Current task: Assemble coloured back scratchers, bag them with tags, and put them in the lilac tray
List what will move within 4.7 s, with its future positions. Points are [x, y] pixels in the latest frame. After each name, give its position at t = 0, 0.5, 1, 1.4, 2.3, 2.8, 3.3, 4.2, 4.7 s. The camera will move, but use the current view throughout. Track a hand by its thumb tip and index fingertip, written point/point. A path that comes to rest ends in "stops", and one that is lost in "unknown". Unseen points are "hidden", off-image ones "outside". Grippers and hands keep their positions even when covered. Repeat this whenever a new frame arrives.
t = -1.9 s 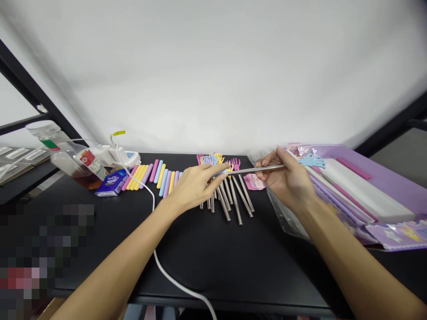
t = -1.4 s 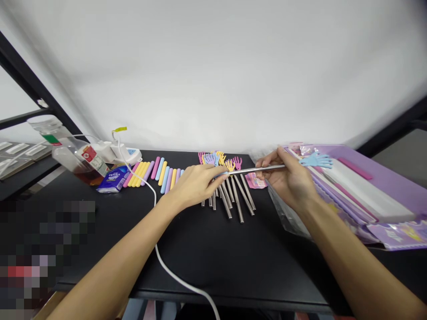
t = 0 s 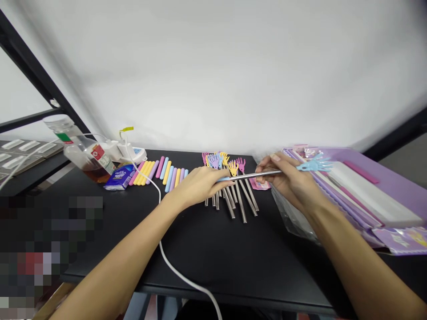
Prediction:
telescopic metal back scratcher with blue claw: [272, 172] [271, 170] [267, 178] [261, 168] [258, 170] [253, 180] [255, 166] [253, 172] [258, 172]
light blue handle grip: [219, 180] [223, 177] [221, 183] [216, 174] [216, 172] [218, 185] [220, 165] [226, 172] [230, 172]
left hand: [233, 183]/[226, 183] [234, 180]/[228, 176] [241, 185]/[234, 189] [227, 177]/[228, 173] [226, 176]/[225, 173] [237, 187]/[230, 198] [226, 168]/[224, 164] [235, 167]/[222, 184] [235, 176]/[235, 173]
right hand: [269, 156]/[263, 165] [269, 156]/[265, 175] [259, 164]/[259, 189] [267, 159]/[268, 165] [270, 172]/[268, 172] [263, 179]/[259, 178] [272, 168]/[270, 169] [265, 173]/[261, 172] [270, 172]/[266, 172]

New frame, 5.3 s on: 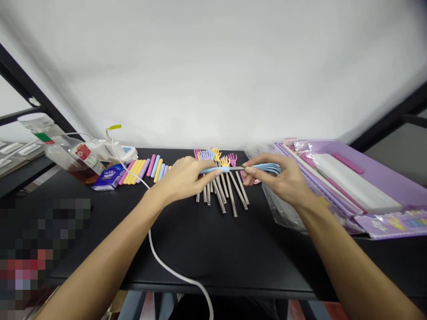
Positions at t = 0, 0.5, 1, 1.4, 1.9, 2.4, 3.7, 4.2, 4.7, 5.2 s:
telescopic metal back scratcher with blue claw: [238, 168] [232, 173] [238, 163] [241, 165] [241, 161] [240, 153] [239, 153] [260, 163] [225, 158] [242, 153]
light blue handle grip: [211, 170] [211, 177] [207, 174] [204, 172] [201, 169] hidden [131, 158] [140, 166] [127, 169] [159, 155]
left hand: [223, 173]/[218, 173] [224, 177]/[224, 170] [223, 172]/[215, 170] [224, 173]/[218, 173] [215, 171]/[210, 174] [201, 163]/[199, 162] [213, 155]/[213, 160] [229, 166]/[246, 164] [219, 163]/[235, 158] [214, 158]/[218, 153]
right hand: [244, 168]/[244, 168] [239, 174]/[241, 171] [249, 156]/[250, 158] [246, 159]/[244, 163] [256, 151]/[252, 157] [279, 138]/[278, 150] [367, 124]/[340, 146] outside/[400, 157] [363, 129]/[328, 149] [337, 130]/[312, 148]

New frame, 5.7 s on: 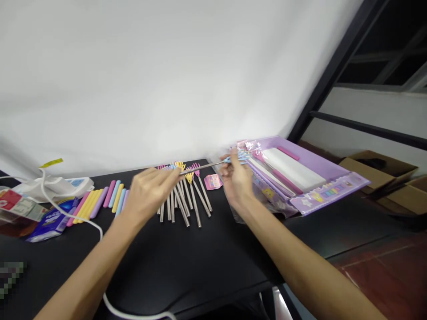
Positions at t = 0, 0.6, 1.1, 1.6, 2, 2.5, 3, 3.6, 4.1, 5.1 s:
telescopic metal back scratcher with blue claw: [197, 170] [202, 162] [177, 167] [175, 171] [176, 170] [194, 166] [191, 180] [194, 175] [188, 171] [187, 168]
light blue handle grip: [136, 177] [168, 168] [87, 184] [46, 201] [52, 199] [110, 184] [149, 198] [172, 183] [101, 193] [72, 192]
left hand: [177, 178]/[178, 172] [169, 173]/[167, 169] [160, 170]/[167, 165] [166, 170]/[175, 169] [167, 170]/[171, 172] [172, 175]/[172, 172] [193, 182]/[189, 183] [186, 183]/[182, 179] [165, 173]/[171, 169] [162, 173]/[172, 168]
right hand: [240, 141]/[235, 155] [237, 143]/[235, 154] [256, 135]/[249, 152] [280, 134]/[265, 150] [287, 133]/[271, 147] [260, 134]/[250, 152] [199, 164]/[195, 176] [203, 161]/[201, 170] [277, 138]/[264, 150] [290, 136]/[271, 152]

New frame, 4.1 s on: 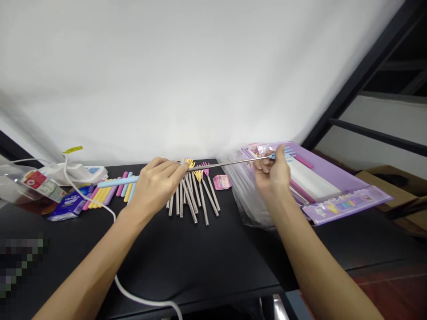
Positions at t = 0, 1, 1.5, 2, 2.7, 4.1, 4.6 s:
telescopic metal back scratcher with blue claw: [200, 168] [199, 165] [198, 170] [213, 165] [202, 162] [184, 160] [197, 160]
light blue handle grip: [118, 181] [94, 177] [111, 187] [148, 181] [186, 174] [182, 187] [192, 184]
long clear plastic bag: hidden hidden hidden hidden hidden [170, 156] [173, 176]
left hand: [178, 168]/[184, 165] [176, 168]/[185, 164] [184, 172]/[189, 167] [188, 175]/[184, 170] [190, 178]/[191, 168] [188, 167]/[197, 168] [182, 165]/[187, 164]
right hand: [293, 143]/[279, 154] [308, 141]/[286, 157] [264, 144]/[255, 157] [239, 147]/[243, 159] [243, 155]/[241, 144] [191, 189]/[183, 186] [189, 182]/[186, 180]

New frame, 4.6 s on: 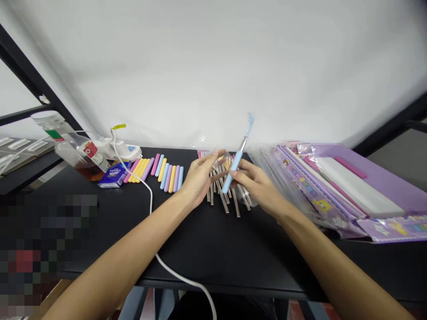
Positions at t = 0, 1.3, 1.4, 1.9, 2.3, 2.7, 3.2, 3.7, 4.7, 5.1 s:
telescopic metal back scratcher with blue claw: [241, 149] [246, 163] [244, 164] [243, 162] [214, 159] [205, 149] [213, 147] [221, 149] [227, 207] [228, 214]
light blue handle grip: [232, 172] [272, 164] [268, 165] [268, 164] [237, 170] [225, 168] [222, 169] [230, 175] [230, 242] [231, 247]
long clear plastic bag: [212, 162] [196, 151] [197, 149] [197, 150] [195, 146] [197, 137] [214, 150] [219, 146] [232, 229] [232, 232]
left hand: [225, 152]/[227, 151] [210, 150]/[189, 135] [211, 150]/[186, 136] [211, 149]/[186, 131] [219, 149]/[190, 128] [234, 164]/[221, 142] [233, 166]/[227, 149] [235, 175]/[235, 154] [233, 177]/[231, 152] [236, 182]/[231, 160]
right hand: [229, 170]/[224, 168] [267, 166]/[262, 161] [264, 166]/[259, 162] [264, 165]/[261, 161] [247, 184]/[244, 174] [237, 184]/[254, 177] [241, 191]/[240, 187] [237, 184]/[239, 184] [255, 183]/[252, 167] [254, 182]/[251, 168]

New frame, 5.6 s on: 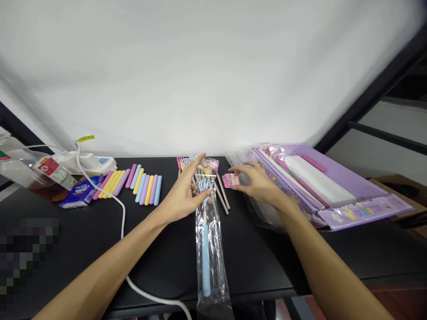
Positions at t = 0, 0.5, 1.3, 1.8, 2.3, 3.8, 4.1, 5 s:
telescopic metal back scratcher with blue claw: [205, 223] [205, 228] [206, 229] [206, 229] [207, 232] [206, 231] [206, 231] [207, 196]
light blue handle grip: [206, 261] [207, 266] [207, 269] [208, 268] [208, 271] [204, 270] [202, 270] [227, 220]
long clear plastic bag: [209, 242] [210, 244] [211, 246] [211, 244] [210, 247] [208, 246] [207, 246] [220, 210]
small pink tag: [232, 180] [232, 180] [234, 176] [236, 166] [217, 168] [216, 170] [215, 170] [178, 155]
left hand: [212, 189]/[209, 154] [212, 194]/[208, 153] [212, 196]/[208, 155] [213, 195]/[207, 154] [215, 197]/[208, 155] [220, 196]/[203, 151] [220, 195]/[200, 149] [200, 167]/[171, 139]
right hand: [233, 186]/[229, 171] [233, 183]/[229, 171] [235, 182]/[232, 170] [233, 175]/[229, 159] [224, 174]/[218, 164] [218, 172]/[221, 172] [215, 173]/[221, 167] [209, 195]/[217, 205]

